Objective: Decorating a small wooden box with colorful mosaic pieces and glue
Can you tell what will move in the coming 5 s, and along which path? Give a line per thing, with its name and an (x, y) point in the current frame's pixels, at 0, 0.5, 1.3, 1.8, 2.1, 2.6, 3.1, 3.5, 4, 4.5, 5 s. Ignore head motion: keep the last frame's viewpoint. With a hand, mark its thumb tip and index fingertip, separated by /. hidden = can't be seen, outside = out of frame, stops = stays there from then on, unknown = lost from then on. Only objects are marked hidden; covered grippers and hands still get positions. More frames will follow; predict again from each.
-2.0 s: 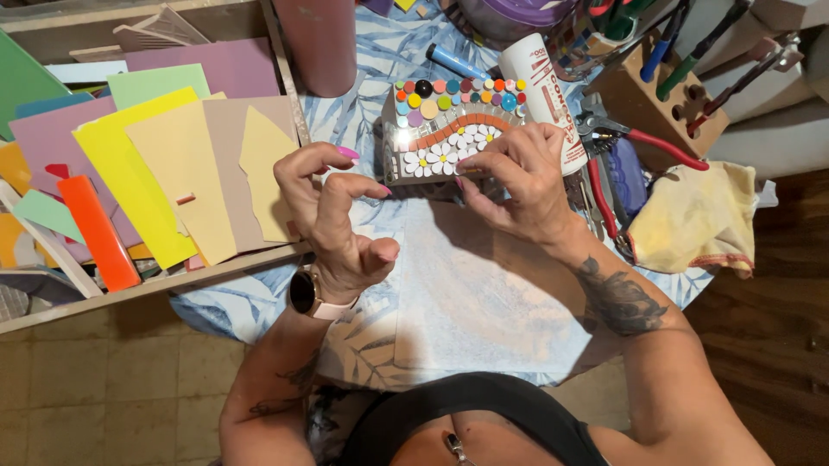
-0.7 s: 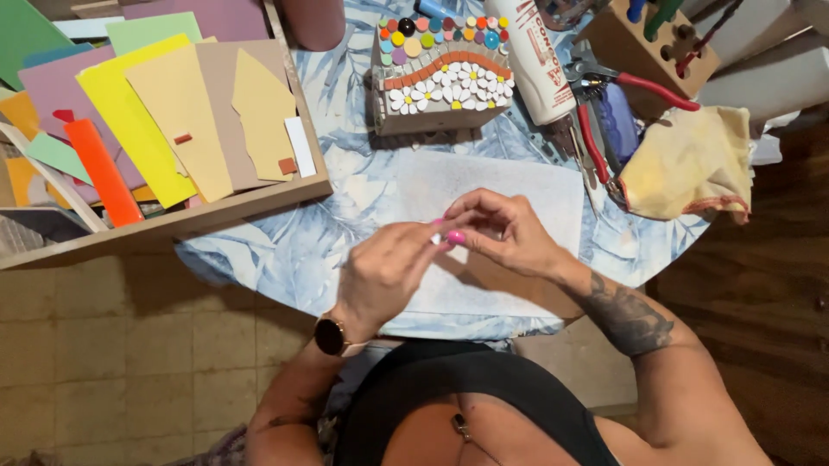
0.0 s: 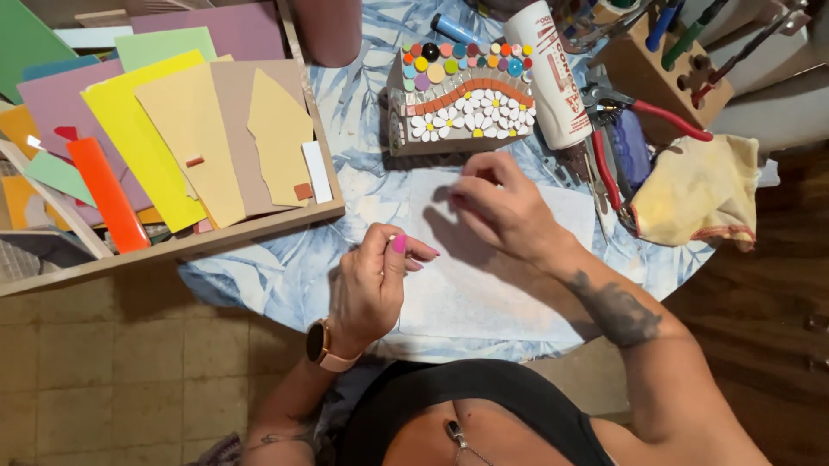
white petal-shaped mosaic tile: (391, 239) (410, 205) (393, 206) (393, 205) (392, 205) (392, 204) (431, 216) (512, 260) (520, 303) hidden hidden
tiny white mosaic chip: (452, 169) (477, 158) hidden hidden hidden hidden hidden hidden hidden hidden hidden
left hand: (402, 237)/(416, 251) (444, 211)/(422, 220) (418, 203)/(405, 218) (418, 203)/(402, 218) (417, 202)/(402, 215) (419, 202)/(404, 214) (430, 221)/(444, 215) (508, 269)/(519, 247) (521, 316)/(531, 292) (488, 384)/(491, 337) (490, 390)/(490, 336)
right hand: (455, 195)/(451, 188) (474, 162)/(475, 157) (455, 137)/(461, 137) (450, 144)/(469, 138) (453, 141)/(469, 141) (453, 137)/(468, 139) (505, 188)/(503, 179) (518, 250)/(491, 261) (523, 299)/(506, 303) (498, 293)/(510, 294) (524, 315)/(530, 309)

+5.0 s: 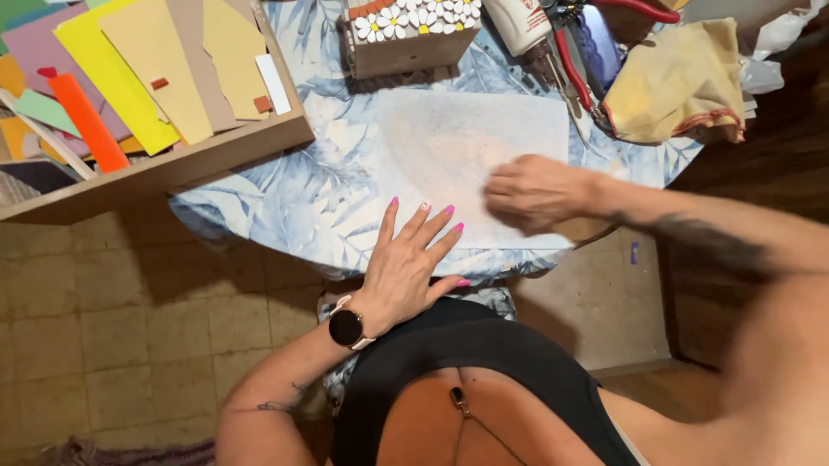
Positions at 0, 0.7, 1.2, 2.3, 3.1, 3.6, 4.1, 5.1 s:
left hand: (464, 282)/(460, 231) (454, 212)/(457, 184) (453, 213)/(451, 191) (450, 253)/(436, 213) (450, 201)/(449, 180) (434, 239)/(434, 208) (432, 248)/(430, 211) (447, 248)/(437, 204)
right hand: (495, 212)/(502, 207) (464, 190)/(469, 205) (462, 196)/(469, 207) (559, 174)/(558, 168) (458, 184)/(471, 204) (478, 204)/(492, 207) (416, 176)/(431, 179) (480, 213)/(484, 206)

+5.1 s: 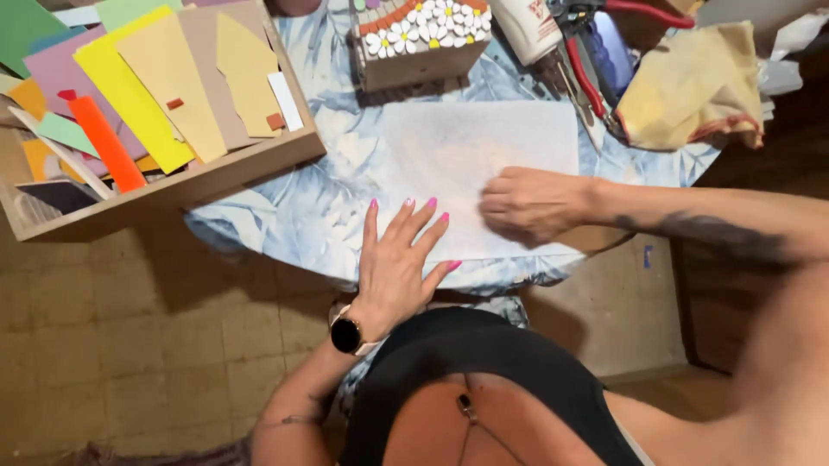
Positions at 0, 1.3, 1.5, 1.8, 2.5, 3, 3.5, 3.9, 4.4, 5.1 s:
left hand: (459, 261)/(447, 217) (444, 239)/(433, 212) (441, 245)/(433, 215) (443, 248)/(432, 215) (456, 216)/(454, 186) (458, 213)/(457, 196) (451, 252)/(441, 220) (446, 252)/(439, 218) (448, 259)/(441, 221) (461, 238)/(454, 203)
right hand: (490, 224)/(495, 216) (488, 205)/(500, 202) (436, 186)/(446, 184) (420, 185)/(430, 184) (471, 196)/(476, 208) (463, 196)/(473, 214) (455, 199)/(466, 198) (448, 203)/(458, 203) (481, 208)/(491, 203) (523, 190)/(529, 191)

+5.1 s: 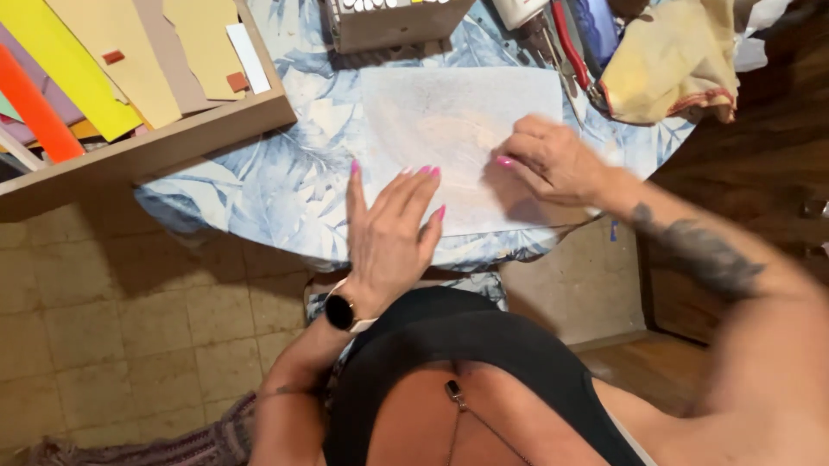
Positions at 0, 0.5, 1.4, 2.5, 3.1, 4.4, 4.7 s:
left hand: (447, 214)/(440, 176) (470, 199)/(472, 174) (441, 238)/(429, 194) (464, 200)/(471, 172) (458, 202)/(468, 174) (430, 231)/(422, 196) (442, 237)/(424, 195)
right hand: (510, 164)/(516, 165) (477, 177)/(481, 197) (369, 106)/(390, 108) (470, 180)/(462, 201) (471, 181)/(471, 215) (401, 96)/(410, 103) (508, 204)/(505, 195)

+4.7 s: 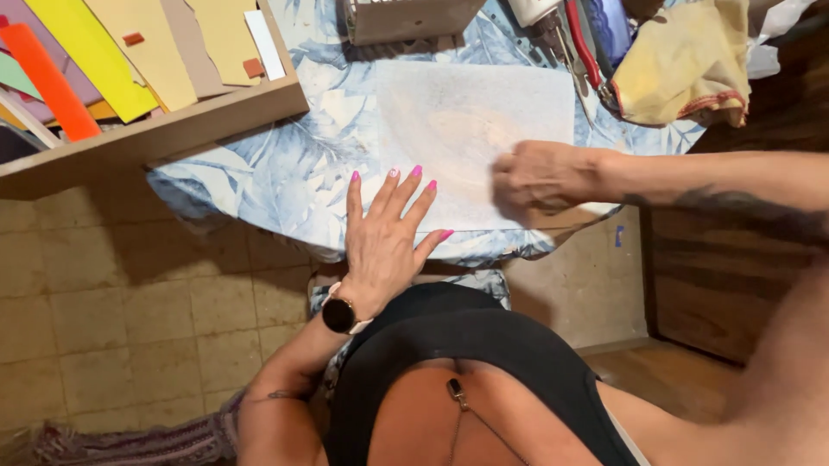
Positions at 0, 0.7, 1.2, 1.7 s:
left hand: (452, 230)/(435, 187) (451, 190)/(450, 153) (443, 192)/(448, 162) (432, 226)/(429, 191)
right hand: (518, 200)/(515, 191) (451, 169)/(443, 196) (445, 171)/(444, 194) (400, 75)/(409, 83)

